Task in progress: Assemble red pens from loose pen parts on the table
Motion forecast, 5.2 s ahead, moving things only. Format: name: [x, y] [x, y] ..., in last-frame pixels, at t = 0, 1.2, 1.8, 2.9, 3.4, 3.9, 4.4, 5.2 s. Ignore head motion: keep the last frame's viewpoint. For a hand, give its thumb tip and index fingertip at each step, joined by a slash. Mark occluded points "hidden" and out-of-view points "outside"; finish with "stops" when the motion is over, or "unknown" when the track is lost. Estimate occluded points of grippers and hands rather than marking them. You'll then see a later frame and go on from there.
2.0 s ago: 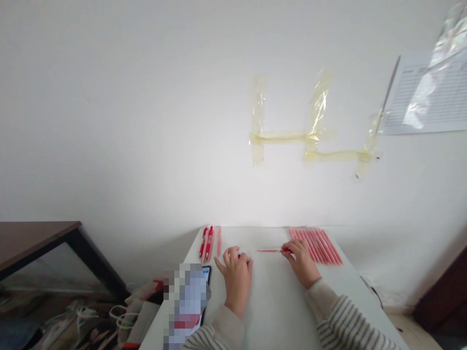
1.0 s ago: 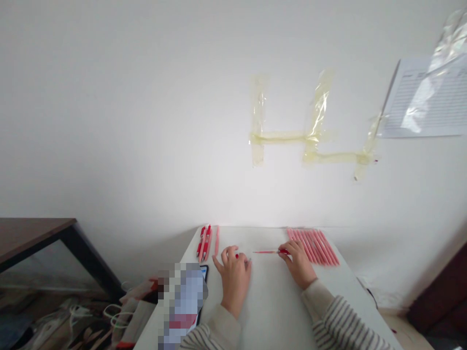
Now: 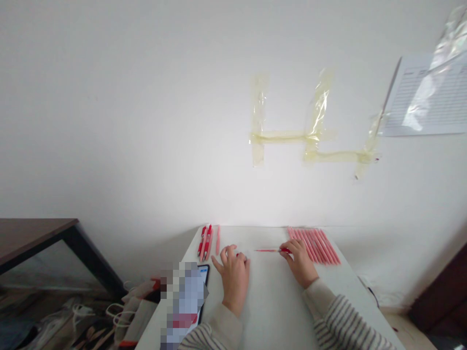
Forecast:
clear pen barrel with red grip: [282, 250] [282, 252] [281, 252] [297, 244] [293, 247] [292, 247] [293, 246] [289, 248]
thin red ink refill: [267, 251] [267, 255] [263, 256] [254, 252] [253, 257] [247, 254] stops
right hand: [281, 250]/[279, 251] [280, 251]/[278, 251] [281, 252]/[278, 251] [298, 244]/[295, 242] [294, 245]/[293, 245] [292, 245]/[292, 246] [292, 245]/[291, 246] [288, 248]/[287, 247]

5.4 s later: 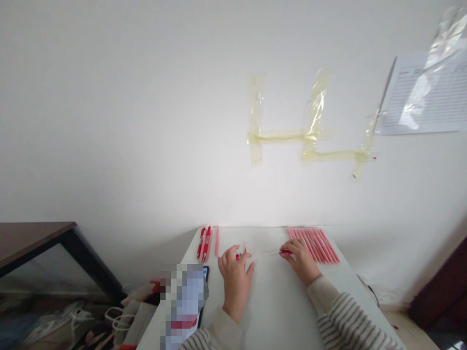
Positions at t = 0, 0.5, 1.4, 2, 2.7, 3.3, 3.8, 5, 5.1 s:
clear pen barrel with red grip: [282, 253] [278, 255] [277, 257] stops
left hand: [250, 264]/[251, 257] [254, 268]/[258, 264] [251, 268]/[255, 266] [261, 269]/[261, 267] [259, 264]/[263, 264] [256, 264]/[262, 262] [256, 264]/[263, 260] stops
right hand: [282, 252]/[280, 252] [279, 256]/[276, 255] [284, 253]/[279, 250] [278, 258]/[274, 258] [273, 261]/[269, 260] [273, 259]/[271, 260] [272, 260]/[270, 252] [273, 261]/[271, 253] [273, 259]/[271, 257]

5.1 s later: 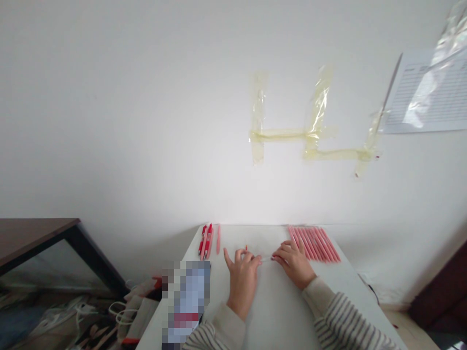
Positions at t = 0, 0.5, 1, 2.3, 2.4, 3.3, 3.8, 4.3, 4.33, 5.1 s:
left hand: [260, 262]/[266, 257] [260, 262]/[265, 259] [260, 262]/[262, 261] [259, 263]/[261, 258] [258, 262]/[260, 258] [255, 258]/[256, 258] [265, 264]/[264, 262] [266, 266]/[267, 266] stops

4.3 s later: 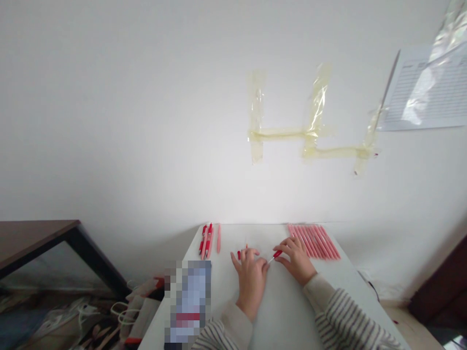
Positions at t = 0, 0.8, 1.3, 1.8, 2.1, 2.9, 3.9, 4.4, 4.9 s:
small red pen plunger: hidden [268, 262] [266, 263] [266, 261] [265, 261] [260, 258] [261, 257] stops
right hand: [276, 257]/[273, 250] [278, 253]/[274, 248] [281, 251]/[278, 250] [286, 248]/[283, 247] [287, 248]/[284, 246] [289, 249]/[283, 249] [277, 254]/[273, 251] [277, 254]/[273, 250] [271, 259]/[270, 256]

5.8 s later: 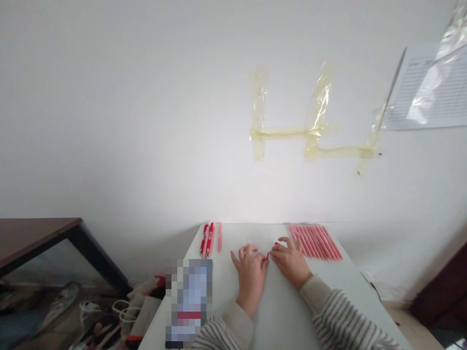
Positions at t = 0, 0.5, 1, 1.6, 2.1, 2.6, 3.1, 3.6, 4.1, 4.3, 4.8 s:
small red pen tip: hidden hidden hidden hidden hidden [240, 252] [240, 252] [240, 252] [240, 251] [241, 250] [256, 257]
left hand: [265, 262]/[266, 261] [265, 261]/[266, 260] [264, 261]/[264, 261] [255, 258]/[257, 257] [249, 254]/[250, 252] [255, 260]/[252, 256] [253, 259]/[250, 251] [239, 254]/[239, 248] [238, 255]/[239, 253] [239, 254]/[240, 252] [255, 261]/[257, 258]
right hand: [272, 256]/[268, 256] [273, 254]/[268, 254] [274, 253]/[269, 253] [282, 253]/[276, 249] [281, 256]/[275, 251] [287, 253]/[275, 246] [287, 255]/[274, 246] [287, 255]/[275, 247] [286, 253]/[274, 247] [284, 252]/[275, 247] [280, 253]/[271, 250]

